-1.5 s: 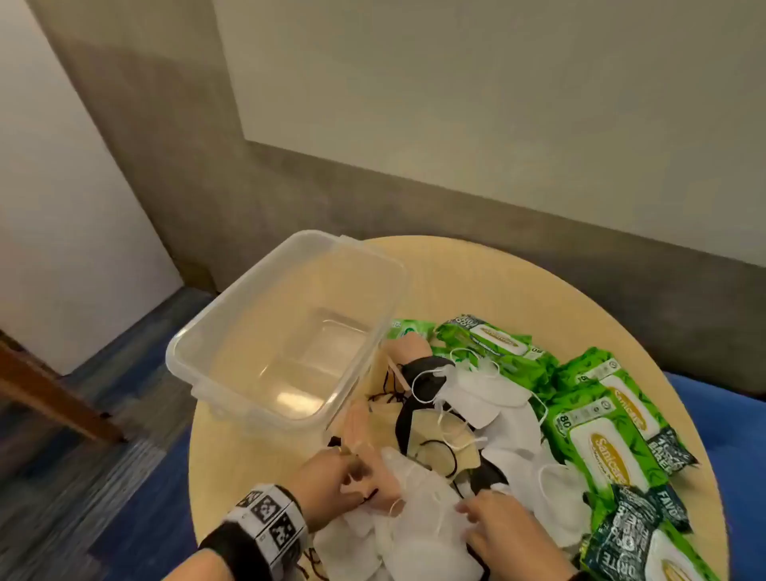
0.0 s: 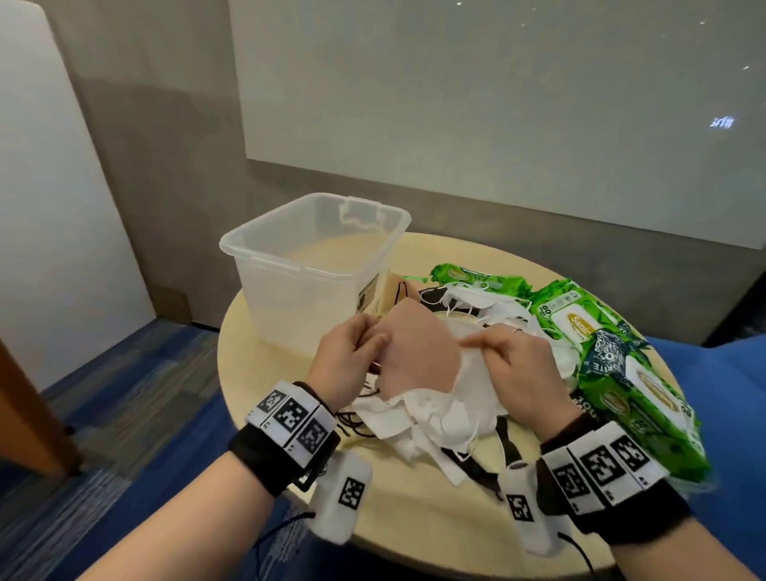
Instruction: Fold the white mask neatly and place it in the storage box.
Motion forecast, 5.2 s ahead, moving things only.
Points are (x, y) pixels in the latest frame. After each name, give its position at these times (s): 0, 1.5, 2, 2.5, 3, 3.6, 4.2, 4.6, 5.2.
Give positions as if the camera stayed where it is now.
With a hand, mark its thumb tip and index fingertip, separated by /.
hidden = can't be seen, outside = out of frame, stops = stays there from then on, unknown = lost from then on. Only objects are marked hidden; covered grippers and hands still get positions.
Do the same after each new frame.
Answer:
pink face mask: (416, 347) (408, 348) (414, 331) (411, 336) (355, 332) (348, 334) (386, 321) stops
white face mask: (474, 383) (438, 366) (441, 369) (431, 376) (383, 365) (376, 360) (398, 333) (399, 326) (393, 326)
white face mask: hidden hidden hidden (473, 402) (455, 401) (454, 356) (438, 380) (442, 374) (425, 365)
left hand: (385, 333)/(385, 339) (439, 387)/(427, 333) (431, 359)/(439, 337) (424, 363)/(424, 319) (359, 362)/(383, 345) (371, 362)/(377, 345) (420, 360)/(414, 341) (410, 364)/(407, 336) (386, 329)/(421, 336)
right hand: (483, 348)/(455, 342) (435, 335)/(436, 337) (436, 341)/(433, 328) (426, 352)/(436, 343) (455, 393)/(448, 377) (446, 380)/(450, 343) (433, 354)/(414, 332) (458, 338)/(437, 339) (422, 341)/(422, 339)

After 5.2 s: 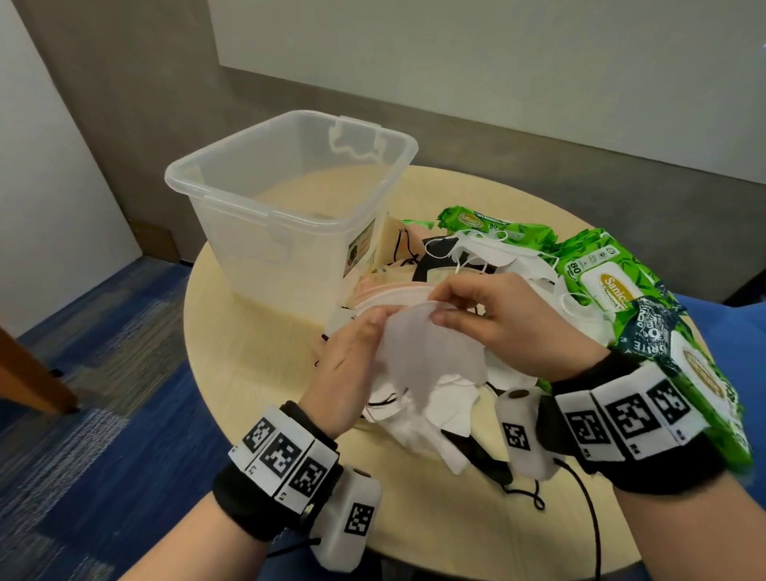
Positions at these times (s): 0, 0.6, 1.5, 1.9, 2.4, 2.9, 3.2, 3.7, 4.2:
pink face mask: (385, 289) (398, 301) (416, 319) hidden hidden hidden hidden hidden hidden
white face mask: (389, 300) hidden hidden hidden hidden hidden hidden (385, 345) (394, 340)
white face mask: (429, 350) (423, 361) (431, 380) (431, 361) (426, 369) (442, 377) (405, 366) (393, 352) (400, 344)
left hand: (379, 304)/(425, 311) (415, 350)/(404, 287) (423, 361)/(415, 318) (416, 345)/(425, 317) (408, 338)/(410, 296) (421, 352)/(421, 320) (400, 341)/(396, 310) (360, 346)/(386, 334) (369, 342)/(390, 326)
right hand: (426, 315)/(426, 312) (410, 337)/(411, 301) (416, 337)/(431, 331) (426, 328)/(443, 316) (424, 320)/(426, 312) (415, 344)/(426, 327) (388, 336)/(400, 290) (424, 313)/(428, 297) (522, 294)/(539, 263)

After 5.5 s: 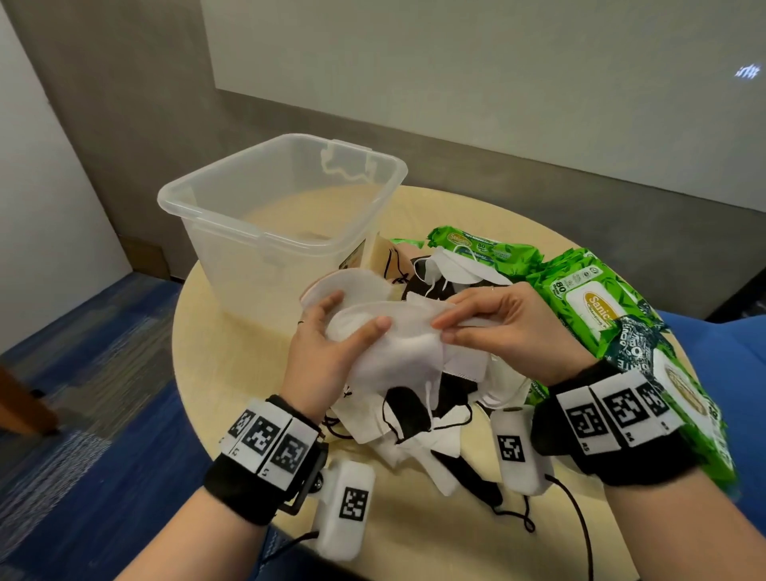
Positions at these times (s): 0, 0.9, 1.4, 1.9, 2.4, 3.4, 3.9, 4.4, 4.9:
pink face mask: hidden hidden hidden hidden hidden (319, 278) (285, 272) (303, 269) (314, 270)
white face mask: (353, 290) (377, 290) (374, 294) (352, 292) (358, 290) (345, 291) (316, 275) (333, 277) (341, 277)
white face mask with ear loops: (401, 345) (401, 337) (390, 338) (408, 309) (465, 256) (515, 235) (514, 321) (483, 371) (433, 365)
black face mask: (419, 401) (410, 411) (401, 412) (406, 385) (404, 371) (394, 359) (373, 330) (384, 335) (390, 337)
left hand: (387, 318)/(348, 286) (411, 344)/(396, 306) (397, 344)/(401, 341) (394, 348)/(401, 330) (387, 345)/(388, 309) (360, 328)/(381, 315) (343, 323)/(351, 289) (358, 329)/(369, 296) (352, 309)/(380, 299)
right hand: (439, 340)/(434, 328) (417, 329)/(416, 308) (407, 344)/(415, 321) (450, 306)/(441, 298) (482, 282)/(475, 234) (550, 285)/(547, 219) (500, 312)/(511, 296) (457, 330)/(469, 302) (423, 332)/(430, 330)

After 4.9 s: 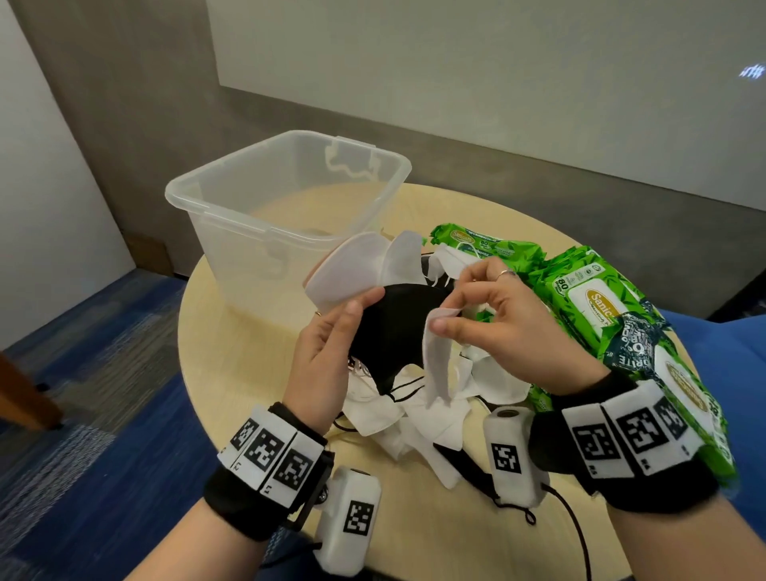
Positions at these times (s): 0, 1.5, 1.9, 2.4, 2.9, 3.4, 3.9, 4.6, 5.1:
pink face mask: (321, 264) (314, 277) (331, 281) hidden hidden hidden hidden hidden hidden
white face mask: (347, 271) (346, 284) (367, 292) (360, 292) (349, 297) (369, 298) (340, 289) (385, 288) (377, 282)
white face mask with ear loops: (439, 353) (450, 394) (443, 346) (440, 356) (504, 318) (417, 384) (425, 425) (430, 392) (425, 370)
black face mask: (395, 329) (418, 372) (415, 316) (412, 325) (482, 262) (461, 329) (435, 410) (409, 342) (405, 315)
left hand: (358, 302)/(385, 292) (379, 324)/(386, 303) (389, 343)/(404, 322) (384, 332)/(401, 299) (372, 319)/(373, 279) (393, 336)/(394, 290) (358, 322)/(358, 271) (406, 346)/(420, 292) (399, 331)/(398, 275)
right hand: (427, 325)/(434, 323) (442, 372)/(442, 359) (444, 318)/(452, 305) (444, 332)/(446, 303) (509, 277)/(523, 275) (383, 397)/(391, 390) (418, 429)/(419, 422) (404, 372)/(425, 316) (429, 326)/(441, 316)

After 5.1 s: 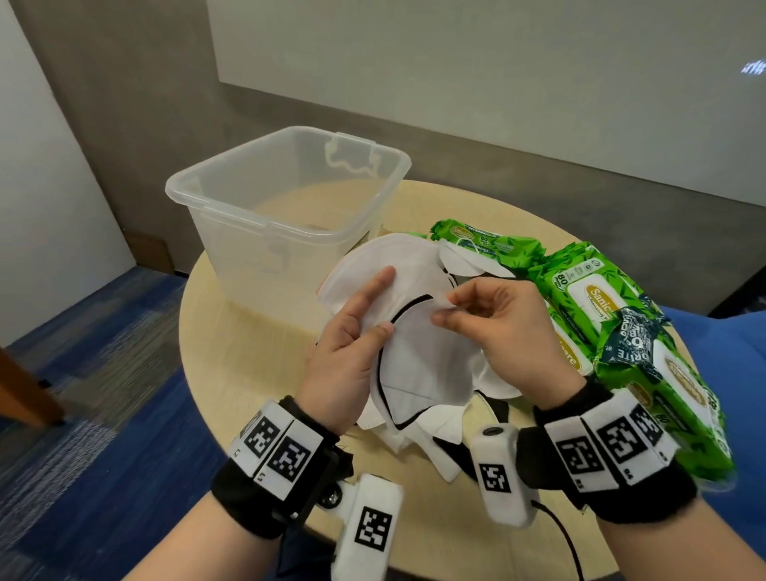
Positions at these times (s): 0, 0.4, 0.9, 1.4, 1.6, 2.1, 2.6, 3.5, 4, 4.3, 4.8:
white face mask: (377, 276) (383, 269) (384, 269) (382, 271) (380, 273) (374, 275) (351, 285) (349, 291) (368, 273) (373, 273) (382, 279)
white face mask with ear loops: (425, 363) (431, 365) (424, 372) (432, 376) (423, 383) (425, 363) (461, 404) (437, 325) (421, 335) (420, 338) (420, 344)
black face mask: (405, 309) (406, 306) (410, 310) (405, 316) (397, 328) (405, 327) (441, 402) (426, 260) (403, 279) (411, 282) (418, 296)
left hand: (398, 324)/(397, 269) (395, 322)/(406, 273) (397, 318)/(401, 268) (397, 324)/(411, 273) (398, 313)/(406, 278) (390, 313)/(388, 279) (348, 288)/(370, 278) (370, 312)/(391, 295) (386, 314)/(403, 305) (408, 308)/(412, 309) (395, 316)/(402, 299)
right hand: (428, 319)/(441, 310) (416, 324)/(441, 311) (424, 323)/(438, 324) (409, 334)/(425, 304) (401, 338)/(422, 326) (430, 329)/(450, 318) (457, 388)/(464, 377) (470, 289)/(469, 279) (445, 304)/(445, 297) (443, 306)/(445, 299) (442, 324)/(466, 323)

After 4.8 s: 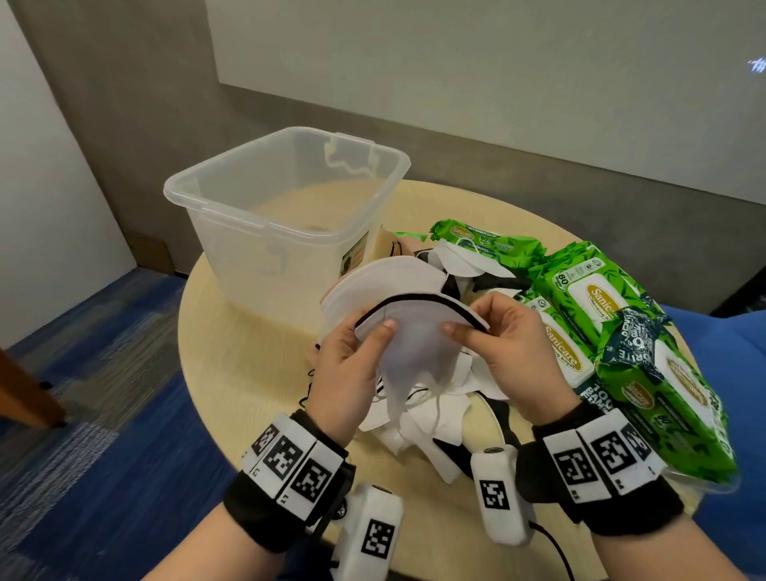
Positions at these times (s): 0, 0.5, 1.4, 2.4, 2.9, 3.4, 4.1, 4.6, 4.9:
white face mask: (381, 280) (383, 306) (397, 301) (394, 307) (399, 305) (408, 308) (415, 304) (419, 319) (388, 306)
white face mask with ear loops: (419, 345) (432, 324) (427, 366) (424, 384) (449, 380) (431, 380) (426, 361) (427, 369) (414, 348)
black face mask: (416, 297) (436, 294) hidden (418, 345) (414, 350) (410, 355) hidden hidden hidden
left hand: (393, 318)/(401, 300) (392, 339)/(404, 298) (409, 352)/(414, 296) (420, 352)/(429, 321) (399, 345)/(432, 325) (395, 340)/(412, 307) (413, 341)/(395, 278) (411, 347)/(400, 299) (396, 335)/(381, 289)
right hand: (441, 325)/(465, 324) (435, 317)/(453, 318) (419, 333)/(427, 324) (427, 344)/(430, 342) (435, 364)/(435, 310) (427, 357)/(446, 333) (410, 320)/(426, 278) (427, 364)/(425, 327) (420, 327)/(433, 311)

